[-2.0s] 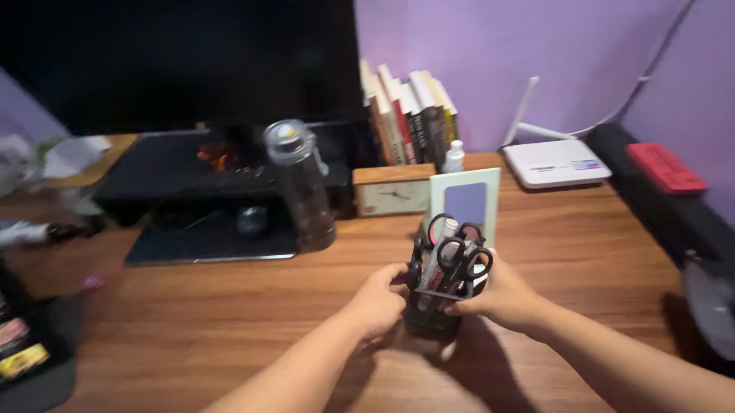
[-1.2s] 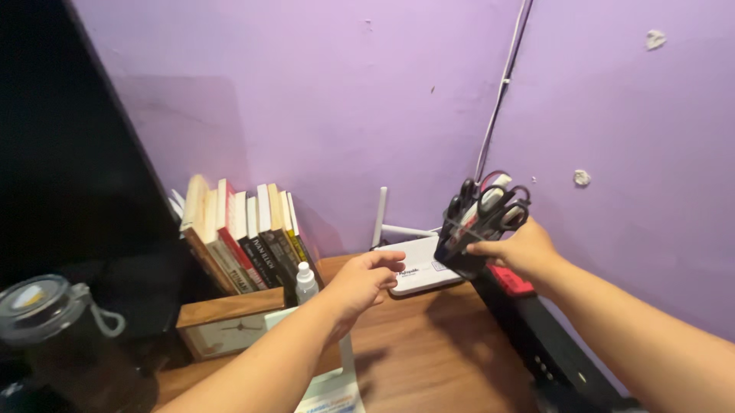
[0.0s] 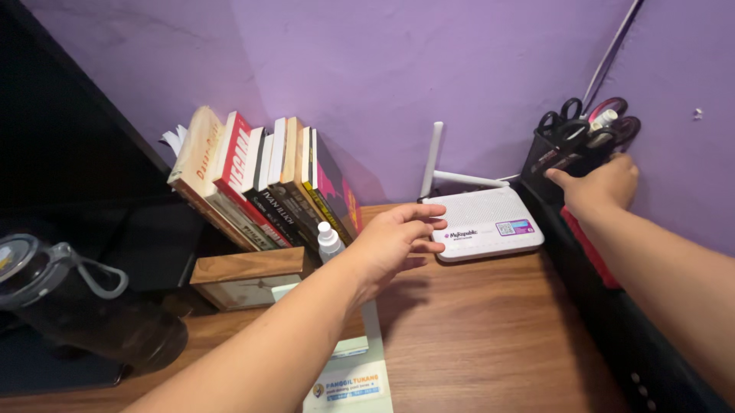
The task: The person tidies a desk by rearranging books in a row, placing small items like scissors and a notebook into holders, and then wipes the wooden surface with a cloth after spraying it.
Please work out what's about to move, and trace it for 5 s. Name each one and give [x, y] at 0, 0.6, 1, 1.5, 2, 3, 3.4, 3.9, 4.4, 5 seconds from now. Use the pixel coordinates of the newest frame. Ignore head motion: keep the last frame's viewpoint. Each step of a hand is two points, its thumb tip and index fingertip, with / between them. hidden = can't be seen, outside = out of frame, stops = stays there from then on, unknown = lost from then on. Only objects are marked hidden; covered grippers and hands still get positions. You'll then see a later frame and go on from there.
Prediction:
black mesh pen holder with scissors: [568, 151] [549, 162] stops
pale green folding mirror: [350, 350] [350, 350] [350, 350] [308, 361] outside outside outside [395, 388] [523, 321] [492, 327]
flat red box: [588, 250] [579, 229] [572, 244] stops
left hand: [430, 228]/[443, 213] [442, 272]/[458, 256] [415, 275]/[435, 255] [235, 377]/[259, 346] outside/[195, 393] [201, 400]/[247, 410] [251, 400]/[290, 396] [322, 367]/[344, 353] [294, 356]/[316, 344] [302, 358]/[323, 349]
right hand: [551, 174]/[609, 162] [572, 258]/[582, 232] [530, 253]/[542, 227] [356, 310]/[359, 294] [273, 376]/[266, 368] outside outside [446, 400]/[435, 387] [547, 317]/[559, 322] [476, 331]/[489, 305]

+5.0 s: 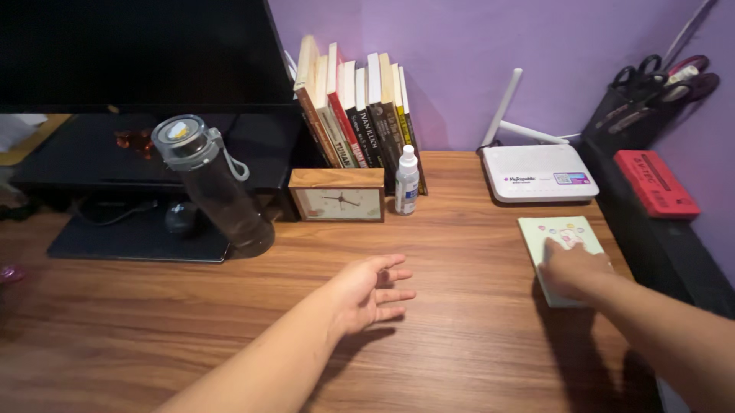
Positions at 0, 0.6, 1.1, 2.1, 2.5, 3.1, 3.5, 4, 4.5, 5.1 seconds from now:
pale green folding mirror: [565, 255] [578, 246] [579, 253] hidden hidden hidden hidden hidden hidden hidden
small pink figurine: [9, 274] [9, 274] [9, 274] [9, 256] [39, 303] outside [9, 201] [135, 149] [45, 157] [45, 157]
left hand: [394, 258]/[406, 259] [381, 263]/[392, 261] [288, 283]/[308, 276] outside outside [44, 235]/[85, 241] [35, 212]/[72, 200] outside outside outside
right hand: [540, 265]/[552, 245] [545, 255]/[581, 234] [444, 259]/[452, 249] [58, 267]/[17, 241] [60, 276]/[71, 289] [40, 241]/[62, 240] [78, 190]/[88, 187] [177, 145]/[194, 147] [100, 161]/[126, 166] outside

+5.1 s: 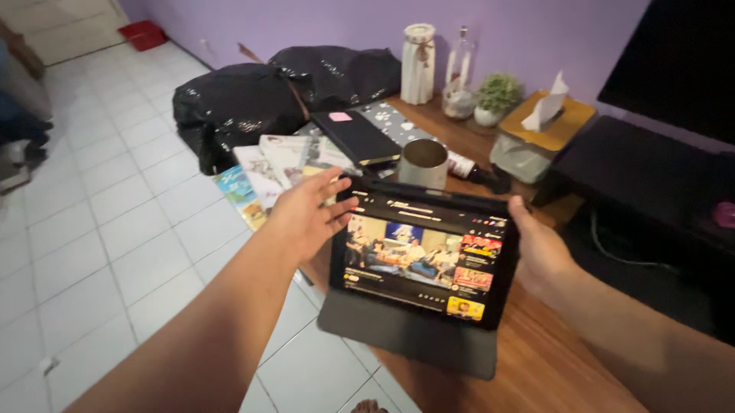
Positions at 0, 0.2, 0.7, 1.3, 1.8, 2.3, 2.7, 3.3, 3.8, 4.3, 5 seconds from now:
tablet in black stand case: [423, 252] [424, 256] [522, 278] [706, 387] [683, 378] [701, 378] [700, 378] [705, 334] stops
black notebook with pink sticky note: [356, 135] [356, 135] [356, 135] [356, 135] [356, 135] [356, 135] [356, 135] [356, 135] [360, 136] [353, 134] [337, 126]
left hand: [328, 176]/[339, 172] [308, 232]/[314, 233] [392, 304]/[394, 285] [506, 361]/[508, 336] [506, 366]/[492, 357] [521, 371]/[499, 355] [515, 357]/[508, 353] [426, 263]/[427, 262] [300, 167]/[313, 167] [286, 143]/[300, 147] [286, 129]/[295, 138]
right hand: [515, 198]/[488, 208] [518, 202]/[493, 211] [671, 245]/[636, 245] outside outside outside outside [495, 260]/[489, 252] [381, 162]/[388, 172] [382, 150]/[389, 165] [368, 144]/[372, 150]

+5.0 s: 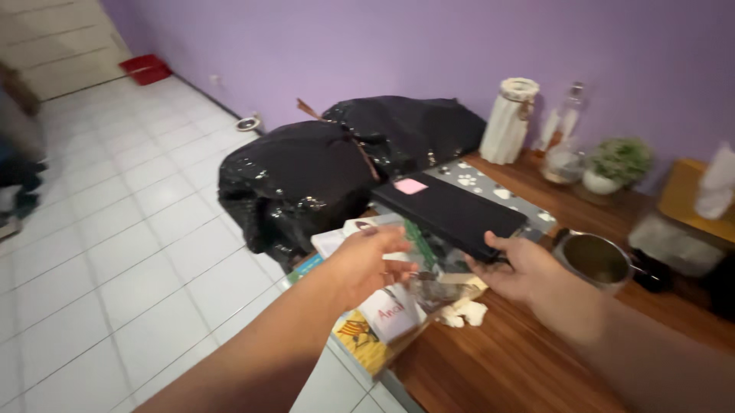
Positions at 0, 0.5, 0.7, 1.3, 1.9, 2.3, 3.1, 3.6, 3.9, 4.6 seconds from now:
black notebook with pink sticky note: [450, 213] [630, 225] outside hidden hidden hidden hidden hidden hidden hidden
left hand: [403, 230]/[403, 233] [585, 221]/[568, 201] outside unknown
right hand: [486, 234]/[484, 238] [734, 297]/[734, 277] outside unknown

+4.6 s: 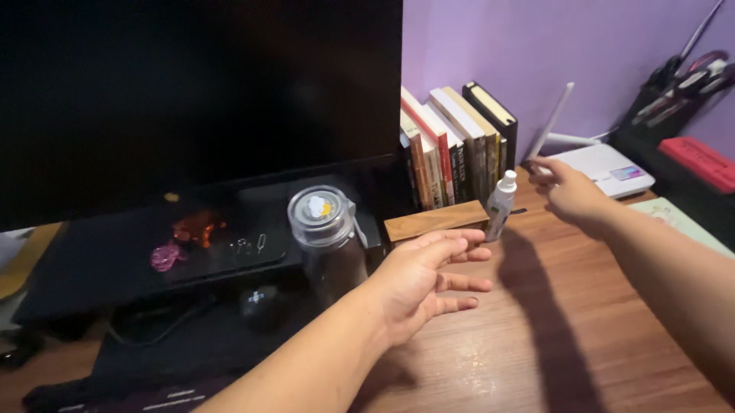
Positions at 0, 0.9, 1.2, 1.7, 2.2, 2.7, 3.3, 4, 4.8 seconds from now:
green and grey paperback book: hidden outside outside outside outside outside hidden [626, 236] [542, 168]
left hand: [458, 240]/[478, 239] outside outside outside outside outside outside [280, 263]/[313, 248] [431, 224]/[447, 225]
right hand: [554, 199]/[531, 161] outside outside outside outside outside outside [611, 245]/[607, 232] [542, 201]/[543, 185]

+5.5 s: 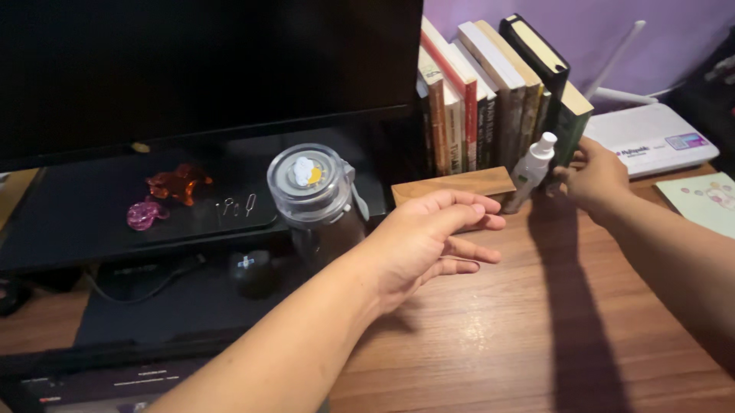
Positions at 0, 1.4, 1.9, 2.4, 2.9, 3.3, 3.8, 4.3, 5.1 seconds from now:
green and grey paperback book: [568, 128] [556, 104] stops
white paperback titled Penghancuran Buku: outside outside outside outside outside hidden outside outside [715, 193]
left hand: [478, 208]/[495, 209] [90, 246]/[150, 239] outside outside outside outside unknown
right hand: [558, 175]/[561, 144] [172, 266]/[184, 256] outside outside outside outside outside [217, 348]/[279, 307] [729, 284]/[730, 240]

